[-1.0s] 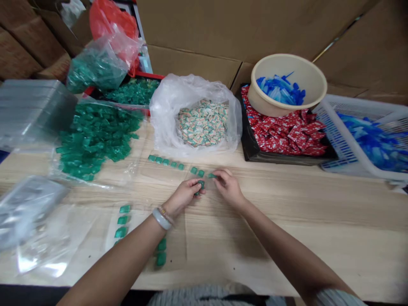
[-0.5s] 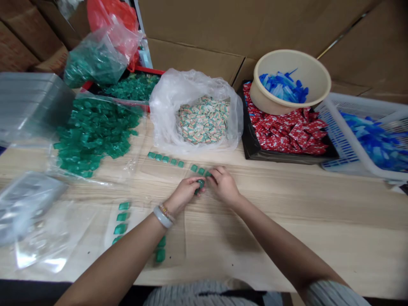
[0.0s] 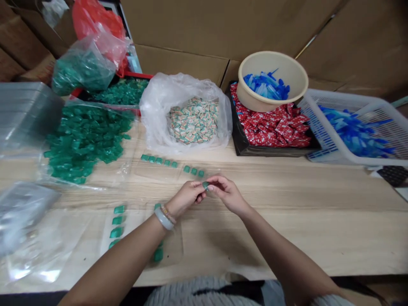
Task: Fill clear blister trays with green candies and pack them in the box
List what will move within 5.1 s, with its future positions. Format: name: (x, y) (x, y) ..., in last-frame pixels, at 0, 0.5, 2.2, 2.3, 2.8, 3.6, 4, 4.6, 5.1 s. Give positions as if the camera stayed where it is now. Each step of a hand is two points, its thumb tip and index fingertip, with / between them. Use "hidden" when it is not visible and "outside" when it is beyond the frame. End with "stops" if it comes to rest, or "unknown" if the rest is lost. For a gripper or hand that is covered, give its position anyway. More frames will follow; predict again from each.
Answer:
green square candy: (205, 184) hidden (212, 179) stops
green square candy: hidden (197, 189) (80, 163) (81, 165) (98, 159) (120, 159) (182, 145) (212, 179) (217, 183)
left hand: (210, 187)/(207, 194) (189, 170)/(201, 177) (99, 146)/(102, 156) (98, 146)/(102, 157) (104, 155)/(109, 164) (137, 160)/(139, 163) (120, 88)/(125, 92) (119, 147)/(124, 156) (144, 265)/(149, 242)
right hand: (209, 188)/(206, 184) (205, 177)/(207, 177) (107, 170)/(96, 165) (108, 170)/(96, 164) (121, 155)/(123, 152) (138, 161)/(139, 153) (193, 147)/(192, 143) (214, 180)/(212, 180) (223, 184)/(222, 177)

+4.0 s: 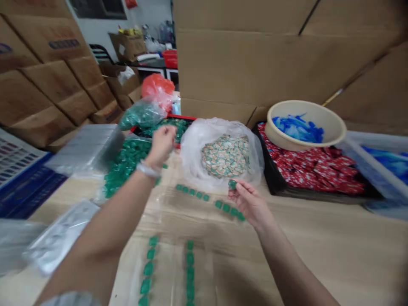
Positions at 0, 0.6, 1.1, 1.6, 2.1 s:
clear hinged blister tray with green candies: (170, 272) (170, 272) (170, 272) (176, 278) (175, 256)
green square candy: (232, 184) (252, 218) (257, 224) (265, 245) (265, 245)
left hand: (178, 132)/(180, 135) (176, 180)/(176, 187) outside/(190, 285) (157, 292)/(140, 267) (175, 280)/(162, 254)
right hand: (236, 184)/(233, 180) (251, 220)/(248, 218) (261, 226)/(258, 217) (209, 289)/(211, 259) (218, 267)/(222, 243)

